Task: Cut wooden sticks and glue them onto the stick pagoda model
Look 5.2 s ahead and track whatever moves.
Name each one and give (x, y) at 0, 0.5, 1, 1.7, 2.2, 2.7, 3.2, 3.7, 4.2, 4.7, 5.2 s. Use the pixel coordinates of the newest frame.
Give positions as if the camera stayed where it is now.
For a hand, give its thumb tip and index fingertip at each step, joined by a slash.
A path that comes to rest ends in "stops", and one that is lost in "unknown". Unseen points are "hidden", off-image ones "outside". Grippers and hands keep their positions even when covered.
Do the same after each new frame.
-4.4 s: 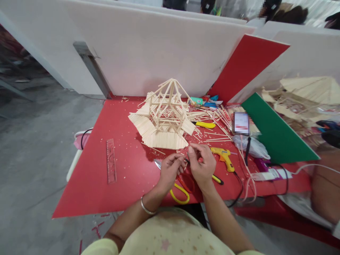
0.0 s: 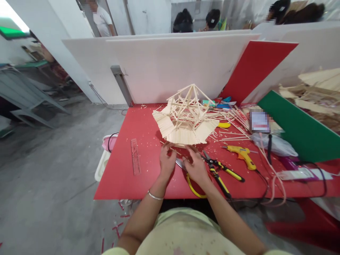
right hand: (185, 157)/(185, 146) (188, 157)/(188, 147) (190, 158)/(189, 147) (191, 160)/(189, 149) (189, 156)/(182, 146) (187, 152)/(181, 143) (185, 152)/(180, 142) (186, 144)/(184, 152) (182, 141)/(181, 146) stops

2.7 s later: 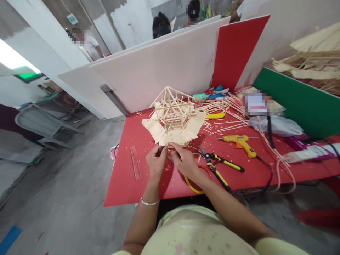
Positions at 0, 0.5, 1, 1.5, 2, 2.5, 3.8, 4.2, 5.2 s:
left hand: (167, 147)/(167, 150) (165, 143)/(166, 151) (163, 141)/(166, 151) (166, 142)/(166, 151) (164, 142)/(165, 151) (163, 142)/(166, 149) unknown
right hand: (173, 152)/(168, 143) (172, 152)/(167, 143) (171, 144)/(172, 151) (167, 142)/(169, 147) (167, 142)/(169, 147) (167, 141)/(169, 147) (183, 157)/(183, 151) (184, 147)/(185, 143) (183, 148)/(184, 146)

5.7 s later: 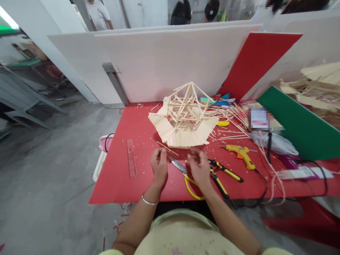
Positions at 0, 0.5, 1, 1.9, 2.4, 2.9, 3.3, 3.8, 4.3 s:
left hand: (162, 149)/(165, 154) (173, 144)/(172, 148) (173, 143)/(174, 150) (161, 137)/(164, 145) (165, 137)/(163, 144) (167, 137)/(164, 144) stops
right hand: (188, 155)/(190, 152) (176, 145)/(174, 147) (175, 143)/(176, 149) (171, 149)/(171, 142) (169, 146)/(168, 144) (170, 145)/(171, 146) (174, 139)/(171, 142) (173, 133)/(172, 138) (171, 133)/(174, 141)

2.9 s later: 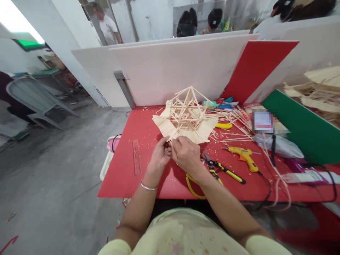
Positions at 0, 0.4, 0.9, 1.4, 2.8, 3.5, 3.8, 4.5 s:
wooden stick pagoda model: (186, 119) (186, 119) (186, 118) (186, 118) (186, 118) (175, 117) stops
right hand: (173, 144)/(173, 145) (176, 139)/(174, 141) (175, 133)/(175, 137) (174, 133)/(176, 141) (173, 143)/(175, 143) (172, 143)/(174, 141) (174, 141)/(175, 143) (174, 140)/(175, 135)

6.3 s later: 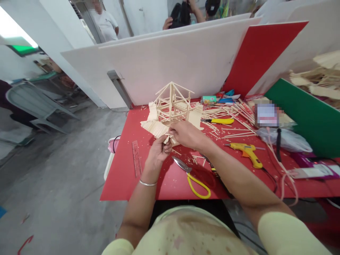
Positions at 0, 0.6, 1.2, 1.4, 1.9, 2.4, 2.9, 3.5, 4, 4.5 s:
right hand: (173, 132)/(171, 136) (179, 123)/(173, 123) (181, 158)/(182, 160) (182, 155)/(183, 156) (175, 142)/(176, 141) (177, 142)/(178, 143) (177, 140)/(178, 143) (179, 133)/(174, 135) (182, 130)/(176, 138) (176, 133)/(177, 136)

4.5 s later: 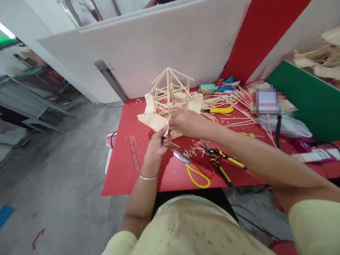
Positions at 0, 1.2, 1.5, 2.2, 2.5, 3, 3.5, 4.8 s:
left hand: (169, 125)/(168, 131) (177, 157)/(178, 156) (176, 155)/(178, 154) (181, 149)/(181, 153) (181, 148)/(180, 152) (182, 148)/(183, 150) (179, 149)/(181, 149) (166, 127)/(165, 134)
right hand: (173, 126)/(174, 129) (189, 153)/(190, 154) (187, 155)/(187, 154) (182, 152)/(177, 149) (182, 152)/(179, 150) (185, 151)/(181, 147) (184, 150)/(179, 147) (174, 136)/(173, 136)

